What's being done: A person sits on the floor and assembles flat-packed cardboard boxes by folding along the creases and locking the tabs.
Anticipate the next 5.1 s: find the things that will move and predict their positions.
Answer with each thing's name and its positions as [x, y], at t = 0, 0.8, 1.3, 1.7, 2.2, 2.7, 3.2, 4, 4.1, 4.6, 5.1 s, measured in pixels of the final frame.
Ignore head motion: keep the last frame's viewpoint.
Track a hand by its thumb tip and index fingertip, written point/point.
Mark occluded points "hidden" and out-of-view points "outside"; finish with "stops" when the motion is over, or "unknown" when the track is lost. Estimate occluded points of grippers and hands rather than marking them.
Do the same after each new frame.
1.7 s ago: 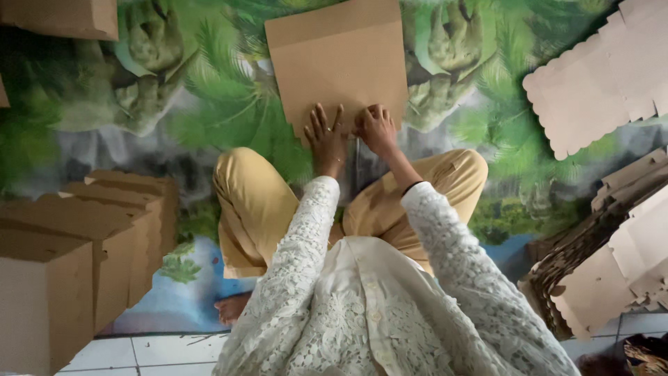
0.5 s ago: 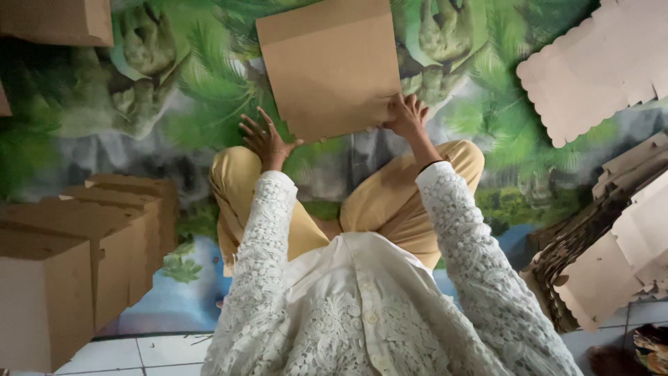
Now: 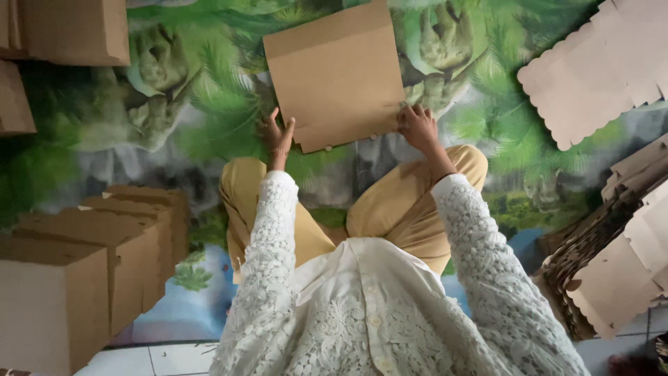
flat brown cardboard box blank with scalloped edge: [335, 75] [260, 68] [289, 111] [285, 105] [285, 102] [286, 98] [290, 93] [289, 90] [291, 89] [293, 90] [302, 89]
left hand: [295, 115]/[275, 105] [313, 98]/[355, 87] [340, 161]/[344, 157] [330, 153]/[335, 149] [334, 118]/[322, 116] [338, 125]/[335, 123] [342, 131]/[342, 125] [317, 129]/[300, 124] [317, 129]/[300, 123] [308, 134]/[292, 129] [317, 148]/[312, 132]
right hand: [397, 130]/[403, 115] [440, 158]/[429, 156] [380, 165]/[373, 154] [375, 157]/[375, 144] [376, 121]/[384, 107] [362, 127]/[366, 117] [348, 129]/[364, 116] [374, 125]/[392, 104] [382, 123]/[401, 103] [396, 124]/[410, 109] [333, 132]/[327, 109]

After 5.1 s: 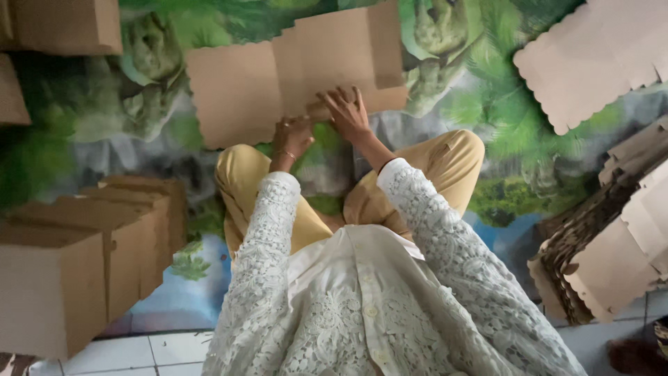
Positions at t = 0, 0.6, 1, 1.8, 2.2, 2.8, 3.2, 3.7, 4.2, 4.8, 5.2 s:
flat brown cardboard box blank with scalloped edge: [297, 75] [315, 82] [316, 81] [317, 77] [314, 73] [318, 73] [330, 65] [351, 70] [359, 79] stops
left hand: [314, 136]/[308, 120] [315, 136]/[320, 122] [310, 127]/[311, 122] [312, 120]/[303, 116] [307, 119]/[299, 116] [307, 114]/[297, 114] [310, 128]/[304, 112] [317, 125]/[318, 120] [319, 132]/[324, 123] [314, 138]/[316, 140] [307, 137]/[310, 138]
right hand: [330, 119]/[323, 95] [356, 139]/[340, 128] [337, 129]/[335, 115] [327, 114]/[333, 107] [323, 112]/[329, 102] [329, 107]/[331, 85] [335, 110]/[332, 101] [364, 130]/[366, 117] [343, 121]/[338, 120] [336, 132]/[333, 131] [331, 128]/[330, 129]

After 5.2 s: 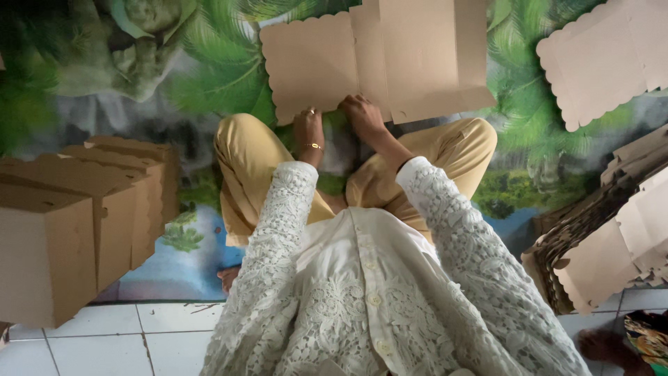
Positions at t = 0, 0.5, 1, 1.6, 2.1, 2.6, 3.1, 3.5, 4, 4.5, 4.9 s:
flat brown cardboard box blank with scalloped edge: [376, 62] [377, 59] [378, 60] [373, 58] [375, 56] [377, 57] [330, 35] [326, 41] [329, 54] [328, 47] [329, 45]
left hand: [315, 116]/[318, 117] [313, 112]/[309, 97] [310, 114]/[311, 100] [292, 114]/[277, 104] [277, 103]/[268, 102] [287, 83]/[290, 98] [307, 102]/[306, 99] [352, 130]/[359, 148] [330, 135]/[334, 128] [326, 124]/[327, 114] [329, 121]/[330, 119]
right hand: [342, 108]/[340, 109] [335, 111]/[335, 100] [332, 111]/[336, 101] [356, 103]/[366, 83] [362, 104]/[376, 84] [341, 114]/[338, 100] [336, 123]/[343, 110] [361, 146]/[351, 119] [367, 133]/[369, 129] [367, 114]/[367, 107] [357, 119]/[362, 113]

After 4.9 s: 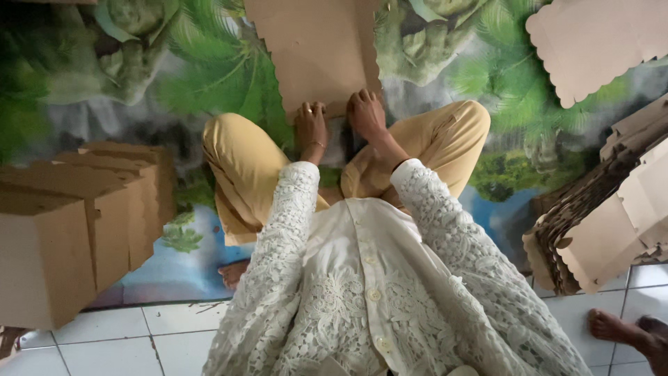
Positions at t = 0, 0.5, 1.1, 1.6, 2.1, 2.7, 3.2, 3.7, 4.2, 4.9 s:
flat brown cardboard box blank with scalloped edge: [315, 35] [313, 34] [317, 38] [316, 38] [325, 39] [272, 62] [276, 60] [284, 55] stops
left hand: [321, 113]/[321, 111] [311, 114]/[316, 109] [298, 123]/[282, 109] [290, 111]/[283, 110] [308, 78]/[305, 84] [328, 102]/[318, 113] [331, 110]/[330, 106] [331, 103]/[331, 104] [331, 89]/[332, 85] [347, 101]/[329, 96]
right hand: [349, 109]/[354, 103] [341, 113]/[350, 97] [386, 107]/[401, 87] [349, 106]/[359, 87] [332, 138]/[332, 131] [365, 116]/[361, 97] [368, 112]/[368, 106] [368, 105]/[372, 106] [377, 98]/[374, 86] [354, 103]/[364, 93]

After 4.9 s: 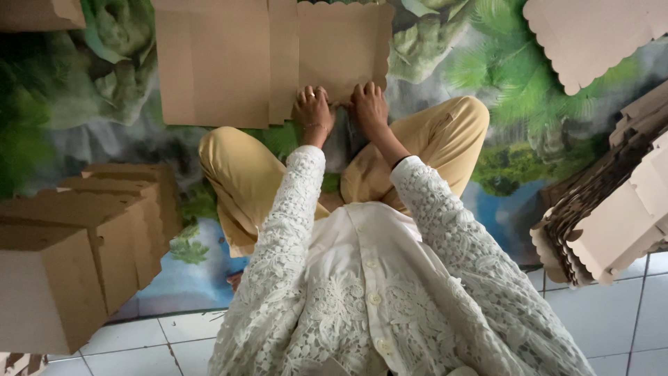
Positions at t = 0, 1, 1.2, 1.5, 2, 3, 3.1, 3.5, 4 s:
flat brown cardboard box blank with scalloped edge: [273, 59] [268, 55] [271, 55] [270, 55] [270, 61] [306, 59] stops
left hand: [341, 103]/[322, 99] [307, 100]/[290, 98] [305, 101]/[289, 99] [284, 101]/[272, 102] [287, 121]/[281, 101] [309, 102]/[309, 101] [309, 100]/[308, 99] [311, 100]/[305, 83] [309, 92]/[306, 92]
right hand: [348, 104]/[358, 93] [364, 106]/[381, 79] [375, 91]/[385, 85] [380, 89]/[388, 83] [338, 109]/[331, 89] [338, 110]/[339, 97] [329, 108]/[334, 98] [335, 94]/[336, 91] [328, 96]/[334, 84]

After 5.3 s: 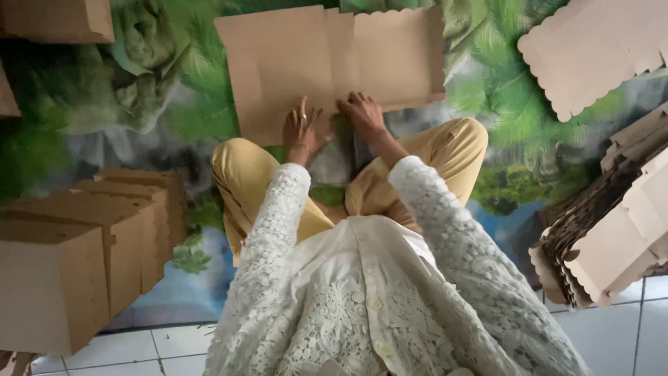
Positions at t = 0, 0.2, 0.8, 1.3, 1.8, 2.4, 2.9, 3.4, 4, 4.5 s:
flat brown cardboard box blank with scalloped edge: [334, 68] [348, 69] [354, 73] [353, 72] [354, 72] [352, 71] [354, 74] [355, 72] [352, 72] [383, 68]
left hand: [330, 139]/[320, 107] [318, 137]/[327, 114] [327, 147]/[327, 126] [329, 128]/[323, 118] [299, 133]/[307, 123] [311, 124]/[293, 106] [318, 127]/[318, 124] [320, 131]/[298, 119] [299, 137]/[275, 126] [309, 132]/[310, 118]
right hand: [343, 112]/[341, 104] [365, 115]/[362, 112] [366, 127]/[363, 116] [348, 119]/[350, 115] [355, 124]/[346, 117] [364, 112]/[366, 101] [332, 130]/[342, 114] [343, 119]/[352, 105] [367, 117]/[379, 90] [336, 118]/[333, 108]

